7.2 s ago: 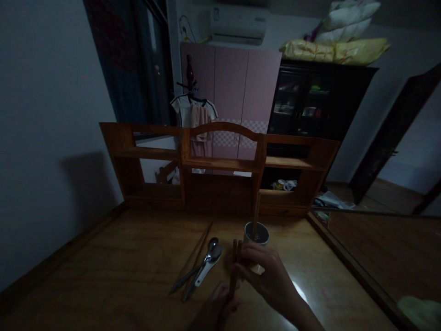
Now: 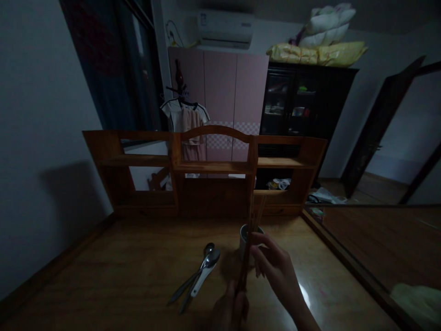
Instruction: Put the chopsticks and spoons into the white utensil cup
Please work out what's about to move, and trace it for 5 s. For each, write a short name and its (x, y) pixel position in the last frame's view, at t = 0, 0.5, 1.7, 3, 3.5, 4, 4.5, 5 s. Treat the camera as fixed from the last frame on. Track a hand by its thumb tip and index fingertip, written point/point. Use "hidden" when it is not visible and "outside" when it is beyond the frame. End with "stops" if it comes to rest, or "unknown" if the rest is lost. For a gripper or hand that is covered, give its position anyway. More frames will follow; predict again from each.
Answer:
dark wooden chopsticks: (245, 260) (250, 271) (252, 274) (266, 224) stops
metal spoon: (196, 273) (196, 273) (196, 273) (196, 273) (196, 273) (196, 273) (199, 268) (202, 244)
left hand: (242, 292)/(245, 292) (249, 290)/(252, 297) (252, 301)/(255, 298) unknown
right hand: (252, 248)/(250, 239) (253, 251)/(250, 244) (252, 269)/(249, 265) (271, 212)/(275, 219) (268, 217)/(270, 218) (289, 230)/(286, 230) (288, 262)/(285, 263) (288, 264)/(285, 264)

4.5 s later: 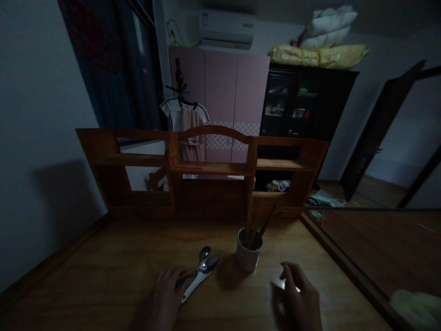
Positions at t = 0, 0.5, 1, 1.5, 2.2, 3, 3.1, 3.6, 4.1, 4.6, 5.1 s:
metal spoon: (194, 274) (197, 249) (200, 221) (236, 224) (238, 225) (246, 234) (246, 234) (249, 231) (241, 224) (244, 226) (245, 230)

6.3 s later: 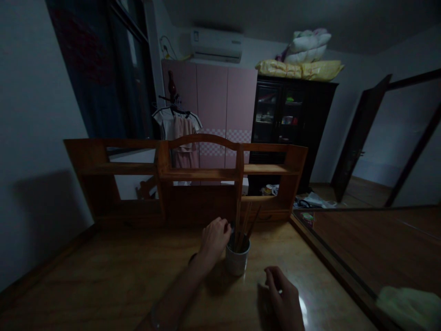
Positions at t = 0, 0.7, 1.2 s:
left hand: (228, 224)/(228, 229) (218, 231)/(209, 225) (193, 268)/(190, 265)

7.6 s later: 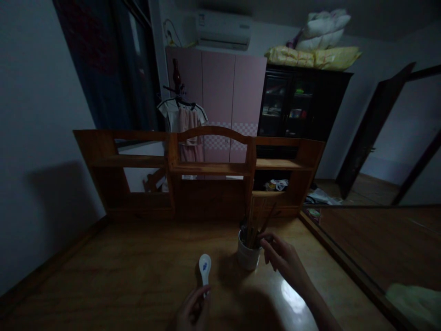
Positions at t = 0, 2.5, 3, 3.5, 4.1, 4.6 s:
white ceramic spoon: (205, 274) (245, 241) (246, 245) stops
right hand: (263, 242)/(260, 241) (248, 237)/(253, 243) (252, 224)/(257, 232) (268, 230)/(269, 240) (263, 245)/(260, 247) (267, 246)/(263, 248)

